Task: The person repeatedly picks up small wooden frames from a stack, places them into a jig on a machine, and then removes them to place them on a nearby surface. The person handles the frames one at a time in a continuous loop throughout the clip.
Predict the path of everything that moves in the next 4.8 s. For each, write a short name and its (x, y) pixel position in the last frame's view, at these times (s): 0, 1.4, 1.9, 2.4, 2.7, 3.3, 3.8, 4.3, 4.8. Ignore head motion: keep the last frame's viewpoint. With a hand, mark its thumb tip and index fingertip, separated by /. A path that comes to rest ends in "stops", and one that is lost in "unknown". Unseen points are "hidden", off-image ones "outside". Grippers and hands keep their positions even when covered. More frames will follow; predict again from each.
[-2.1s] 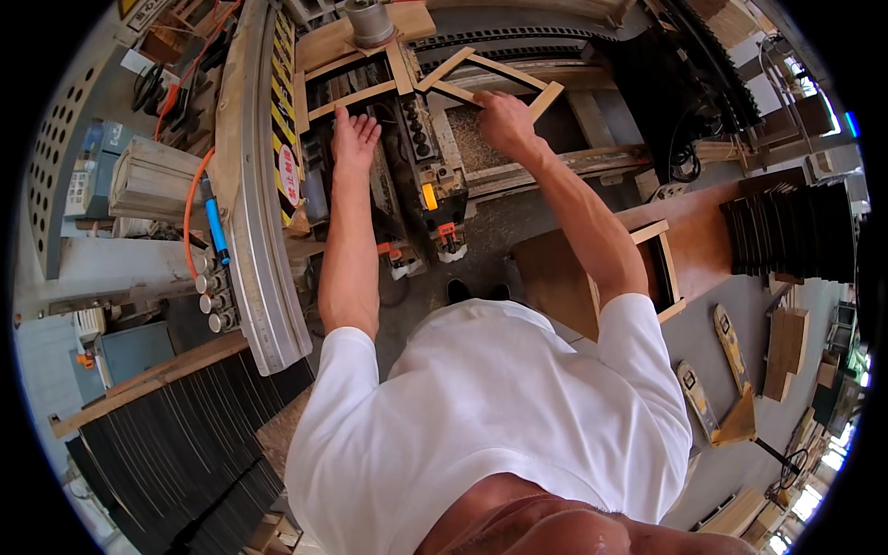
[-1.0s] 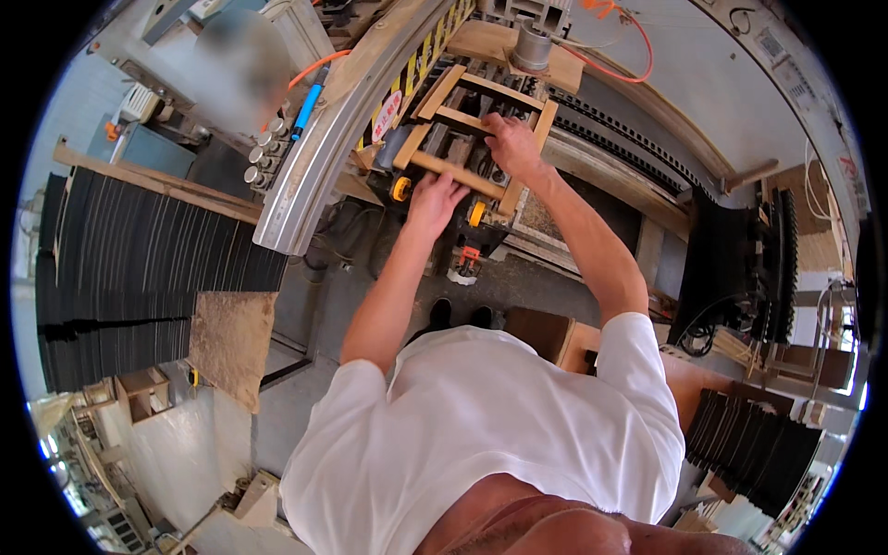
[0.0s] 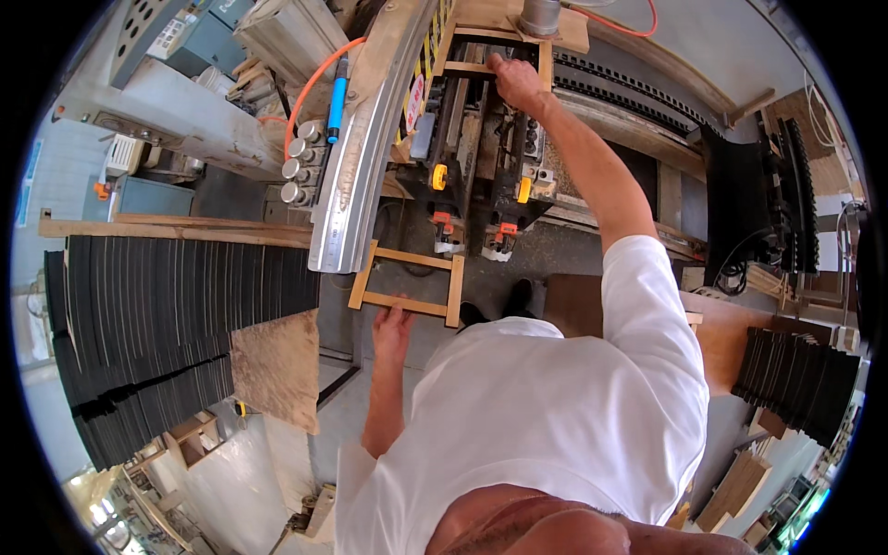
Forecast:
small wooden frame: (408, 283) (393, 303) (181, 429) (66, 290) (65, 293) hidden hidden hidden hidden
small wooden frame: (664, 356) (664, 356) (664, 356) (664, 356) (664, 356) (664, 356) (673, 356) (701, 345) (693, 273)
left hand: (397, 305)/(396, 294) (398, 322)/(393, 314) (198, 460)/(185, 434) (67, 321)/(79, 319) (64, 332)/(79, 321) (72, 328)/(71, 337) (453, 300)/(457, 294) (506, 191)/(505, 181) (480, 62)/(477, 75)
right hand: (503, 77)/(494, 64) (499, 73)/(488, 59) (503, 72)/(494, 56) (483, 151)/(486, 133) (539, 202)/(542, 190) (640, 274)/(645, 260) (640, 367)/(655, 363) (673, 366)/(684, 359) (668, 317)/(677, 304)

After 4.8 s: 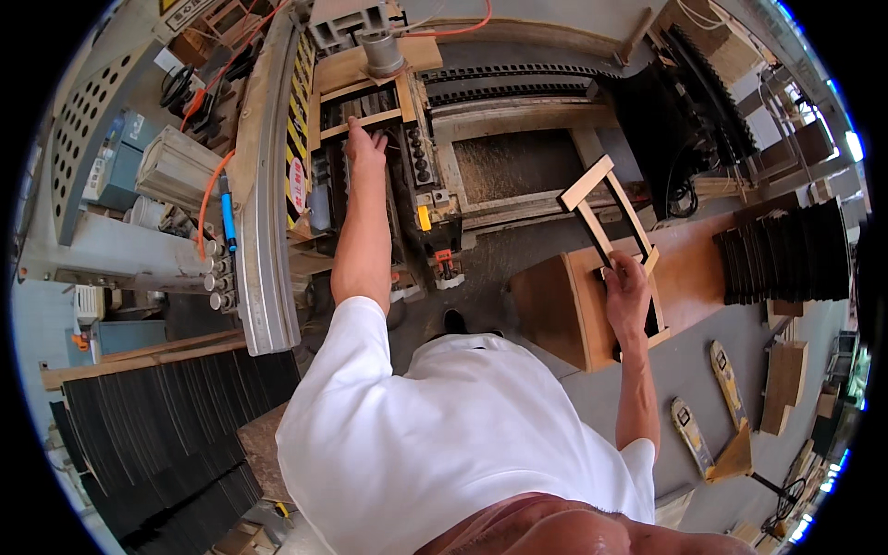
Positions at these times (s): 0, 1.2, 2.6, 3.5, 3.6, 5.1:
small wooden frame: (361, 110) (386, 237) (376, 334) (257, 422) (244, 438) hidden
small wooden frame: (610, 219) (364, 127) (359, 108) stops
left hand: (355, 119)/(360, 130) (394, 276)/(389, 259) (382, 353)/(380, 348) (291, 446)/(281, 435) (274, 465)/(264, 454) (376, 374)/(382, 375)
right hand: (610, 271)/(614, 254) (388, 147)/(379, 137) (376, 129)/(368, 119) (377, 126)/(366, 116) (378, 126)/(366, 116) (579, 273)/(589, 258)

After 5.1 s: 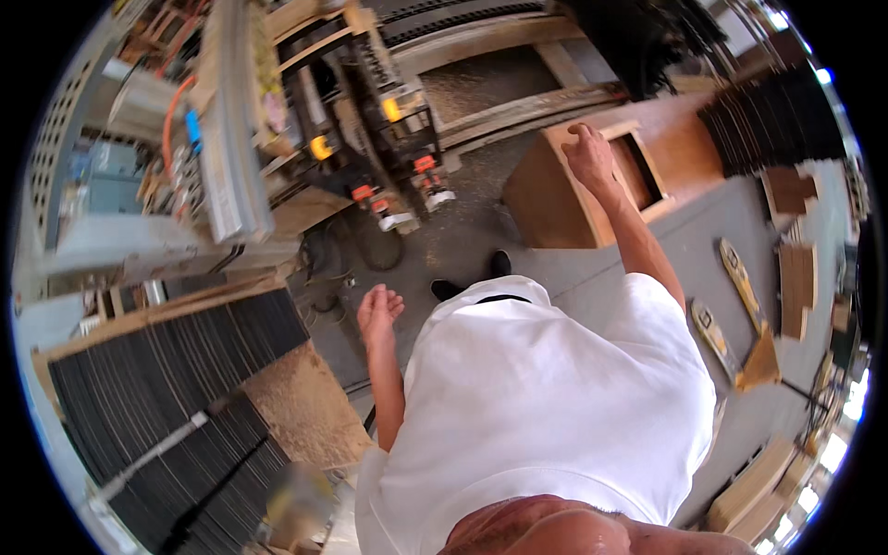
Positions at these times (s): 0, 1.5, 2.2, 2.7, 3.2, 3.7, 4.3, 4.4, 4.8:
small wooden frame: (314, 37) (314, 37) (340, 68) (334, 85) (360, 154) (344, 217) (350, 237) (360, 237) (357, 242)
small wooden frame: (620, 173) (574, 89) (343, 56) (336, 61) (319, 46) (313, 42) stops
left hand: (374, 289)/(381, 290) (307, 55)/(322, 66) (351, 104)/(349, 94) (348, 112)/(345, 104) (376, 204)/(367, 192) (362, 258)/(355, 249) (365, 265)/(359, 261) (372, 264)/(367, 260) (371, 265)/(367, 261)
right hand: (565, 146)/(573, 131) (580, 126)/(583, 114) (369, 80)/(356, 74) (364, 77)/(349, 71) (340, 60)/(327, 58) (335, 53)/(323, 49) stops

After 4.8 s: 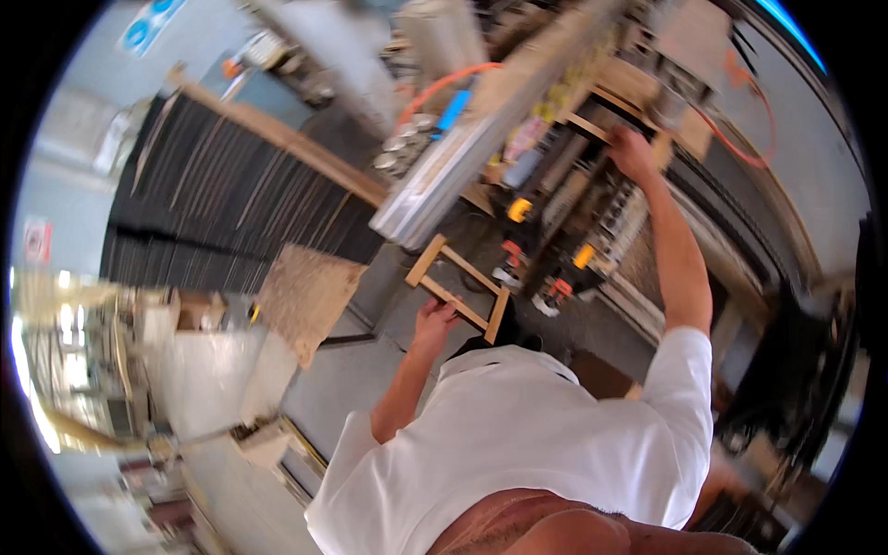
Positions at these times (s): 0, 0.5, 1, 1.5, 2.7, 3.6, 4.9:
small wooden frame: (459, 287) (319, 272) (128, 174) (147, 137) hidden hidden hidden
small wooden frame: (615, 122) (615, 121) (609, 116) (616, 128) (616, 128) (616, 128) (562, 220)
small wooden frame: (630, 466) (630, 466) (630, 466) (630, 466) (631, 476) (672, 445) (608, 145)
left hand: (450, 303)/(453, 295) (306, 303)/(310, 289) (111, 208)/(116, 197) (127, 160)/(145, 160) (181, 219)/(196, 192) (590, 131)/(586, 143) (540, 240)/(549, 228)
right hand: (610, 150)/(611, 136) (612, 150)/(612, 135) (613, 142)/(616, 133) (588, 232)/(595, 228) (640, 443)/(654, 442) (635, 460)/(651, 457) (610, 182)/(609, 162)

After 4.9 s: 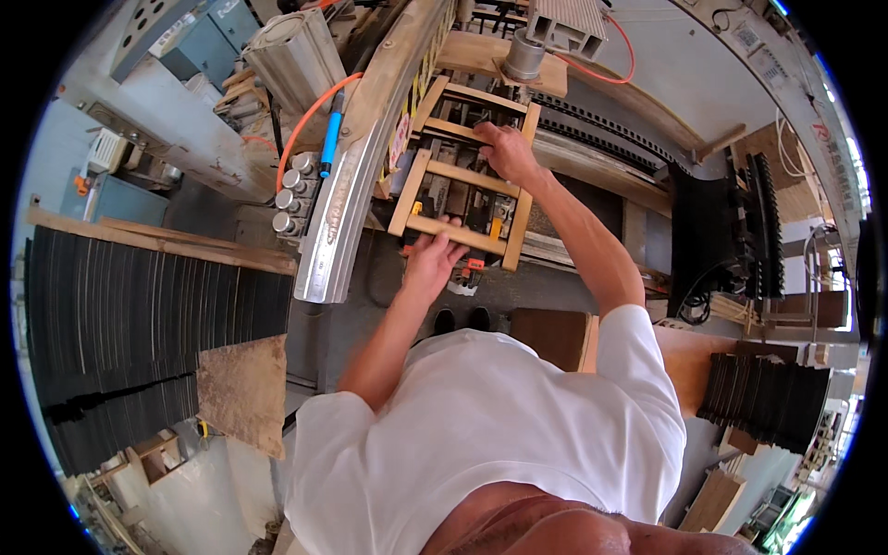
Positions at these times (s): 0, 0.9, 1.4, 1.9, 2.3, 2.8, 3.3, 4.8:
small wooden frame: (461, 207) (409, 300) (386, 316) (415, 299) (410, 310) (333, 358) (105, 449) hidden
small wooden frame: (476, 118) (473, 96) (474, 96) (472, 98) (471, 95) (472, 97) (469, 94) (478, 99)
left hand: (443, 234)/(446, 219) (393, 328)/(392, 314) (376, 332)/(375, 324) (400, 317)/(396, 310) (399, 325)/(395, 318) (335, 377)/(327, 363) (118, 489)/(104, 462) (411, 335)/(414, 335)
right hand: (486, 150)/(479, 133) (477, 123)/(470, 105) (482, 122)/(473, 104) (476, 122)/(464, 104) (476, 121)/(464, 103) (480, 119)/(469, 99) (481, 110)/(479, 88) (595, 381)/(609, 373)

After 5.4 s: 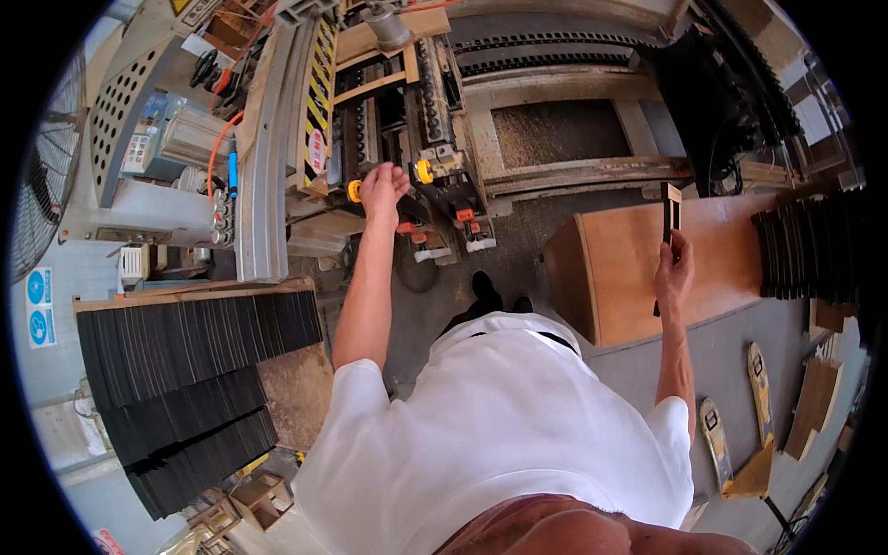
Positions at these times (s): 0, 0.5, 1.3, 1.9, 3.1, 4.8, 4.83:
small wooden frame: (370, 75) (370, 75) (384, 124) (380, 113) (379, 113) (379, 202) (381, 206)
small wooden frame: (667, 243) (607, 168) (481, 33) (489, 56) (479, 36) (379, 81) (378, 82)
left hand: (387, 165)/(393, 164) (371, 89)/(385, 98) (385, 157)/(394, 159) (382, 140)/(390, 143) (376, 145)/(383, 148) (383, 247)/(386, 232) (384, 254)/(386, 239)
right hand: (664, 246)/(669, 234) (605, 171)/(609, 157) (481, 36)/(480, 33) (490, 72)/(482, 60) (475, 37)/(473, 34) (387, 97)/(371, 94) (384, 98)/(368, 96)

